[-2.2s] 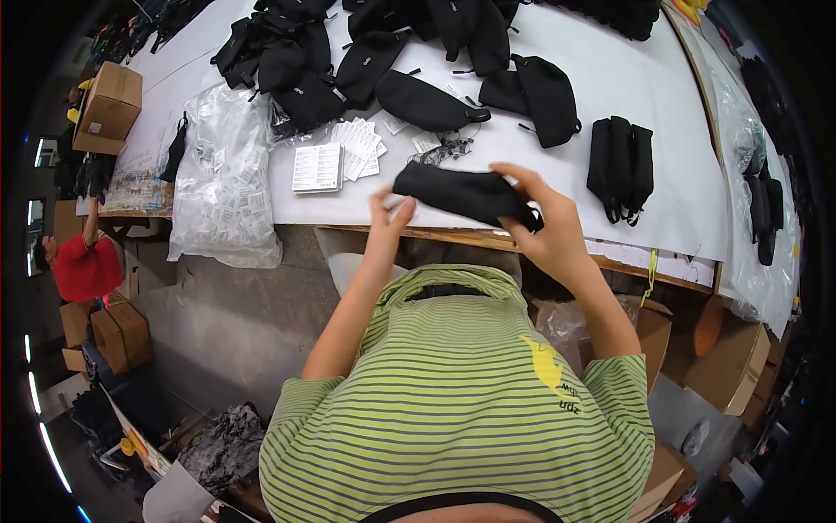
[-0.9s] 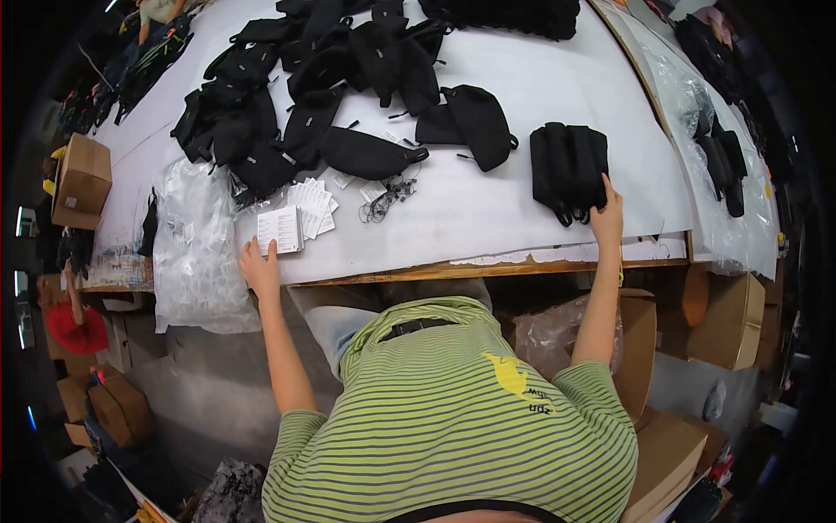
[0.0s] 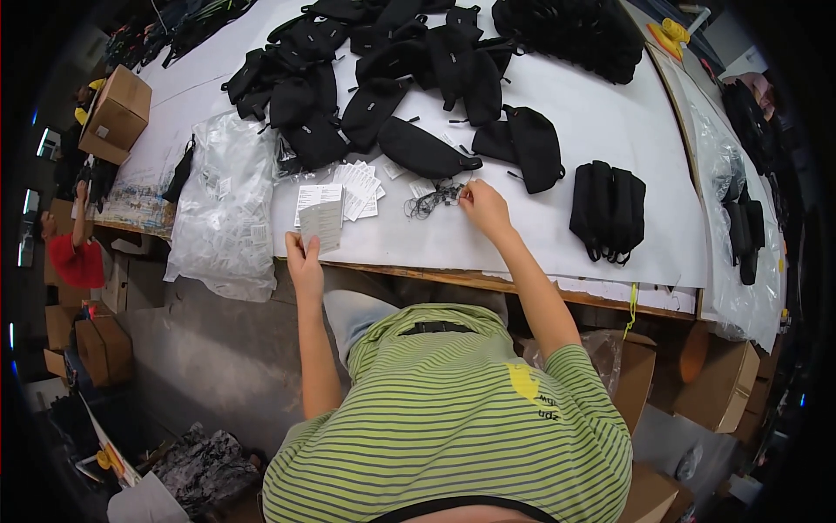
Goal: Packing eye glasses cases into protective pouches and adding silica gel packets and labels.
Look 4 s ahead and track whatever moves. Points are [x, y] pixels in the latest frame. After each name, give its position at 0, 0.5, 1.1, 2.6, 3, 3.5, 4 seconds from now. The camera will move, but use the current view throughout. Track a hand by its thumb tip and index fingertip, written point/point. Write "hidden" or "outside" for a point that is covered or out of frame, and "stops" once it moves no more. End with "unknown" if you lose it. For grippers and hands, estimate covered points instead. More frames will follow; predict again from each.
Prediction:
black zippered pouch: [422, 149] [422, 149] [422, 149] [422, 149] [419, 147] [431, 188] [420, 203]
black and white folded hang tag: [321, 225] [364, 236] [389, 247] [424, 288] [488, 256] [479, 243] hidden
thin black tag string: [457, 195] [486, 145] [472, 201] [437, 258] [501, 234] [482, 238] [434, 240]
left hand: [313, 234]/[307, 241] [385, 247]/[353, 224] [404, 250]/[393, 237] [432, 261]/[434, 262] [467, 184]/[465, 178] [449, 227]/[446, 219] [426, 249]/[423, 238]
right hand: [464, 201]/[466, 198] [490, 143]/[490, 135] [475, 197]/[471, 164] [444, 262]/[448, 258] [504, 242]/[500, 249] [484, 243]/[483, 243] [444, 246]/[443, 242]

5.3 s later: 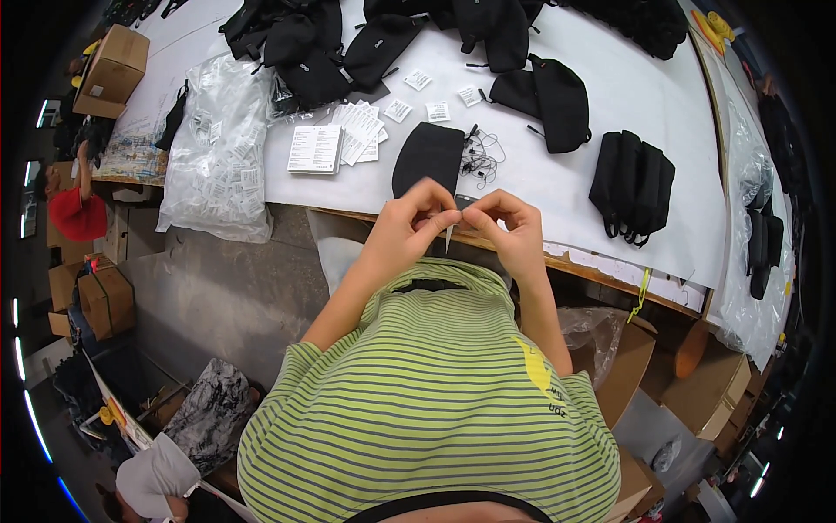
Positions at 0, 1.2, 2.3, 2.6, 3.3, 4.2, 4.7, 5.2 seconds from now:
black zippered pouch: [428, 160] [419, 171] [436, 172] [475, 253] [479, 268] [463, 245] [431, 181] [414, 166]
black and white folded hang tag: [449, 234] [479, 231] [596, 193] [561, 179] [498, 194] hidden hidden hidden
thin black tag string: [460, 213] [472, 212] [537, 183] [550, 212] hidden hidden hidden hidden
small white silica gel packet: hidden [436, 147] [436, 147] [436, 147] [436, 147] [419, 133] hidden hidden
left hand: [454, 213]/[445, 211] [402, 174]/[404, 162] [415, 181]/[411, 163] [453, 259]/[447, 241] [458, 280]/[453, 255] [419, 148]/[421, 134] [412, 175]/[399, 136] [408, 163]/[409, 145]
right hand: [468, 211]/[468, 216] [463, 249]/[477, 207] [588, 200]/[583, 200] [572, 179]/[556, 181] [512, 197]/[516, 209] [483, 267]/[493, 256] [473, 220]/[481, 205] [510, 186]/[494, 186]

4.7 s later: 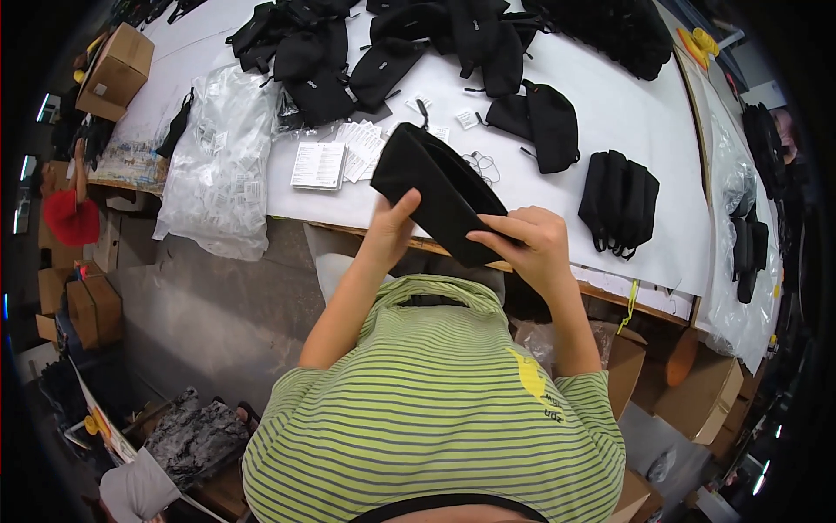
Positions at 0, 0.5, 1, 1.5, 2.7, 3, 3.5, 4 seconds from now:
black zippered pouch: [441, 194] [424, 180] [465, 235] [439, 204] [420, 190] [420, 194] [410, 199] [400, 198]
left hand: [420, 190]/[406, 153] [415, 179]/[415, 163] [469, 210]/[470, 201] [436, 171]/[448, 174] [417, 156]/[430, 161] [417, 161]/[432, 166] [401, 188]/[408, 181] [405, 214]/[408, 192]
right hand: [476, 233]/[483, 219] [510, 201]/[495, 202] [511, 182]/[521, 167] [474, 233]/[478, 228] [437, 257]/[446, 249] [441, 260]/[449, 253] [460, 242]/[468, 237] [446, 265]/[452, 260]

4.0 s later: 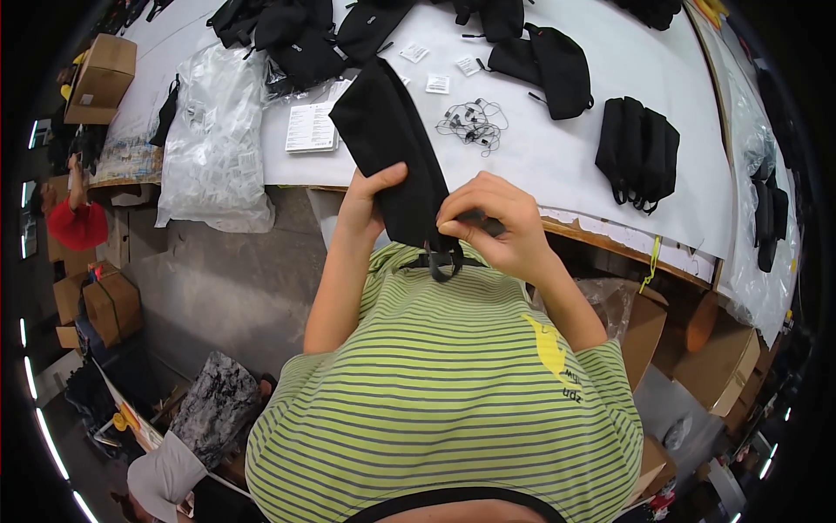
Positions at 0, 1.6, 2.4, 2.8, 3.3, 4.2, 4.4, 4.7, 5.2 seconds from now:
black zippered pouch: [393, 152] [399, 150] [398, 141] [420, 167] [384, 136] [444, 169] [453, 184] [535, 156] [675, 172]
left hand: [402, 169]/[405, 145] [397, 153]/[421, 134] [393, 136]/[408, 130] [418, 170]/[422, 144] [373, 128]/[403, 124] [398, 167]/[388, 128] [397, 154]/[400, 145] [364, 131]/[359, 114] [315, 136]/[280, 126]
right hand: [448, 221]/[453, 215] [428, 214]/[437, 204] [429, 207]/[434, 199] [451, 140]/[457, 131] [422, 213]/[429, 208] [505, 187]/[506, 143] [521, 205]/[507, 173] [592, 191]/[592, 163] [668, 190]/[681, 184]

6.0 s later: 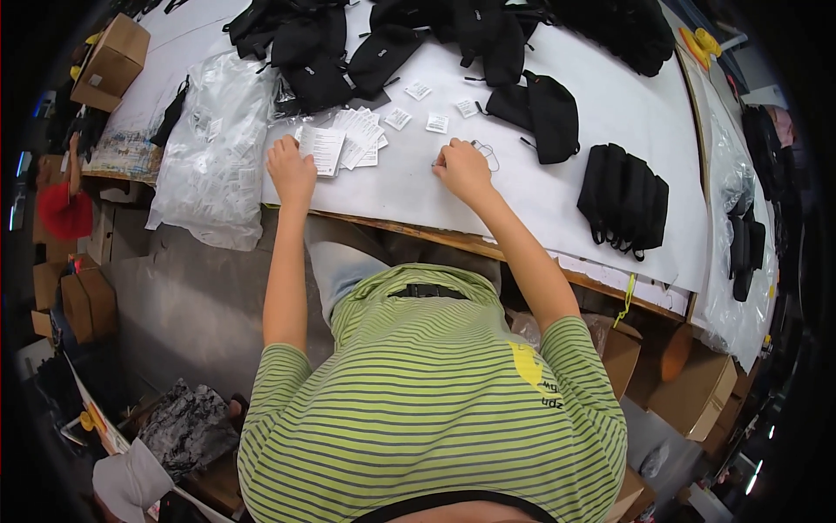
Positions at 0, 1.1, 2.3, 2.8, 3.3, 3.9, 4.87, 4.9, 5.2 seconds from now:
black zippered pouch: [508, 106] [508, 106] [508, 106] [513, 109] [508, 126] [534, 177] [524, 186] [523, 186] [511, 189]
black zippered pouch: [554, 118] [554, 118] [554, 118] [554, 118] [552, 121] [516, 138] [496, 151] stops
black and white folded hang tag: [321, 149] [404, 175] [469, 96] [555, 197] [547, 239] [548, 236] hidden hidden hidden
thin black tag string: hidden [428, 155] [481, 81] [527, 167] [554, 235] [551, 229] [502, 209] [501, 209] [489, 211]
left hand: [307, 155]/[292, 144] [415, 173]/[407, 170] [458, 115]/[473, 118] [537, 112]/[504, 82] [522, 98]/[515, 92] [502, 196]/[518, 189] [495, 209]/[495, 204] [492, 208]/[493, 204] [481, 209]/[478, 206]
right hand: [438, 168]/[443, 166] [434, 162]/[439, 161] [486, 83]/[481, 86] [576, 202]/[571, 204] [557, 241]/[553, 245] [553, 240]/[550, 243] [502, 223]/[505, 218] [501, 222]/[503, 217] [491, 221]/[494, 218]

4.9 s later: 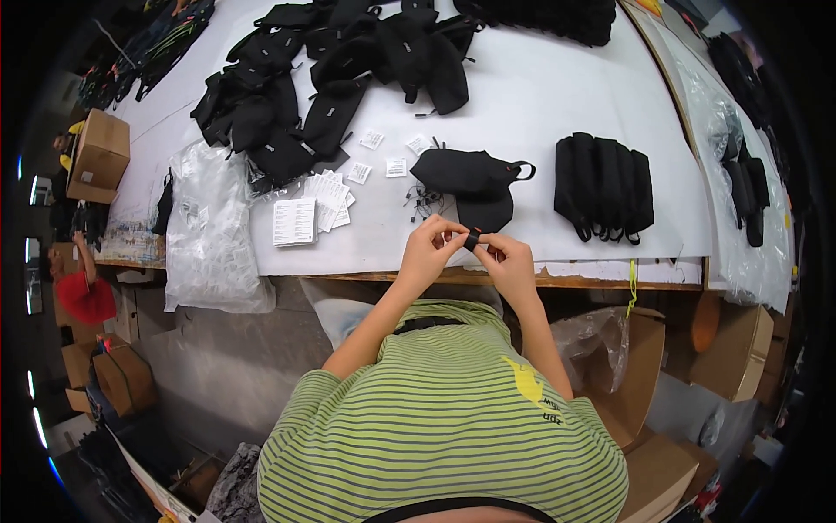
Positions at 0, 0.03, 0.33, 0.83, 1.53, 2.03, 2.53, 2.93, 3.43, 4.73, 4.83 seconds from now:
black zippered pouch: [485, 209] [484, 209] [474, 215] [463, 218] [465, 214] [466, 213] [466, 222] [490, 232] [494, 244] [403, 311] [411, 314]
black and white folded hang tag: hidden hidden hidden hidden hidden hidden hidden hidden [489, 298] [522, 233] [540, 219]
thin black tag string: [473, 235] [471, 236] [460, 241] [463, 240] [466, 232] [463, 232] [480, 247] hidden hidden [470, 243] [484, 254]
left hand: [464, 238]/[465, 233] [462, 238]/[462, 233] [452, 241]/[450, 238] [445, 231]/[447, 231] [460, 239]/[458, 236] [459, 238]/[459, 236] [475, 260]/[472, 261] [479, 278]/[478, 270] [462, 252]/[471, 230] [389, 328]/[393, 318] [396, 331]/[397, 326]
right hand: [476, 249]/[479, 243] [474, 249]/[476, 243] [464, 250]/[467, 246] [481, 240]/[486, 234] [474, 229]/[472, 232] [471, 228]/[468, 231] [487, 227]/[488, 237] [499, 217]/[517, 206] [516, 240]/[511, 235] [523, 249]/[522, 237] [547, 221]/[541, 222]

